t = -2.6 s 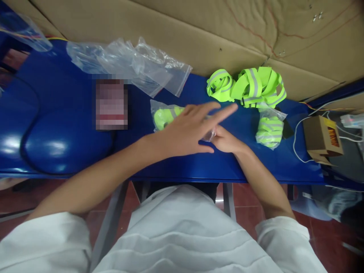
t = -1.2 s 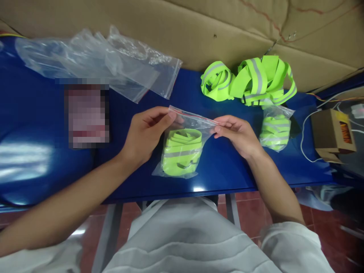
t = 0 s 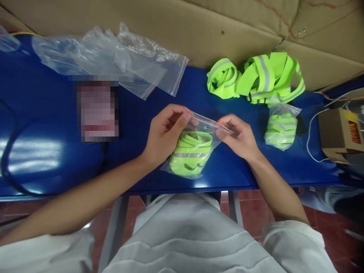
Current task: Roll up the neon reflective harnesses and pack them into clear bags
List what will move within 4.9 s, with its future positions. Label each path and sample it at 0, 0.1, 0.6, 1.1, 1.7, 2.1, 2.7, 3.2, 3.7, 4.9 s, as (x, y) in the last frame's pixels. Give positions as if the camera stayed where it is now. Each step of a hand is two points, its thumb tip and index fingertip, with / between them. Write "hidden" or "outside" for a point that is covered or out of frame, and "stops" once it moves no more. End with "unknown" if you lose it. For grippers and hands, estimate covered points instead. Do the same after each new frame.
clear zip bag with rolled neon harness: (192, 149) (192, 150) (195, 153) (198, 158) (202, 162) (202, 165) (273, 147) (321, 168) stops
neon reflective harness with black buckle: (224, 79) (224, 79) (224, 79) (224, 79) (224, 79) (224, 79) (224, 79) (224, 79) (230, 84) (169, 83)
left hand: (193, 114)/(191, 117) (195, 116)/(192, 118) (200, 120)/(197, 122) (204, 125)/(201, 128) (204, 132)/(204, 135) (204, 128)/(202, 130) (191, 97)/(192, 71) (170, 92)/(170, 86) (226, 99)/(236, 71) (111, 31)/(156, 51)
right hand: (215, 130)/(219, 130) (214, 129)/(219, 131) (213, 132)/(216, 133) (212, 136)/(213, 136) (208, 137)/(210, 139) (211, 140)/(211, 138) (294, 126)/(295, 119) (219, 129)/(217, 124) (243, 123)/(236, 109) (245, 104)/(245, 93)

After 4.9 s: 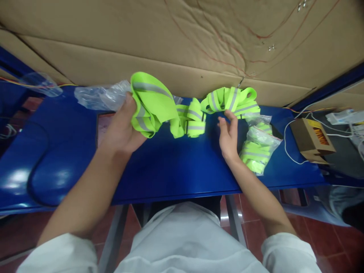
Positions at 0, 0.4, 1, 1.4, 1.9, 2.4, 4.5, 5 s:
neon reflective harness with black buckle: (165, 110) (144, 85) (174, 167) (192, 174) (185, 176) (183, 179) hidden hidden
right hand: (221, 120)/(221, 112) (195, 139)/(194, 128) (224, 133)/(223, 127) (219, 138)/(208, 133) (198, 158)/(196, 132) (203, 160)/(203, 143) unknown

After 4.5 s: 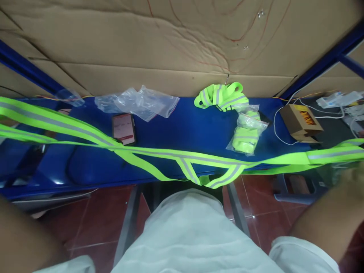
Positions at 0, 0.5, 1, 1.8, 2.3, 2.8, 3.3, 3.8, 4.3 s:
neon reflective harness with black buckle: hidden hidden (198, 176) (199, 155) (198, 154) (199, 146) (192, 147) stops

